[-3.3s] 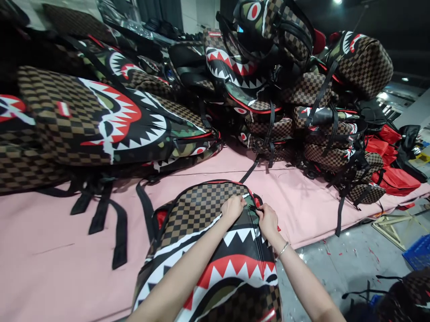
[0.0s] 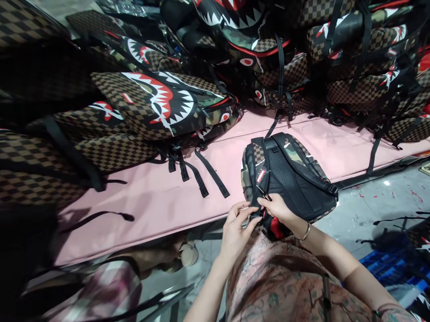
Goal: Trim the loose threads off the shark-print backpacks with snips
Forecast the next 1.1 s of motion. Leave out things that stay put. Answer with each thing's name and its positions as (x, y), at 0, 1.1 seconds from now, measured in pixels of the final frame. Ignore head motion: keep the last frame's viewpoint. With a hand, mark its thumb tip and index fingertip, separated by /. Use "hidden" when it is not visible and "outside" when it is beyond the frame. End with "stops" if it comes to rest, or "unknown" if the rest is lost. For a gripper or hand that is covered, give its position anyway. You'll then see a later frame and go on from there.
small black thread snips: (266, 197) (268, 211)
left hand: (258, 219)/(257, 210) (253, 212)/(254, 216)
right hand: (257, 198)/(260, 209) (270, 214)/(273, 215)

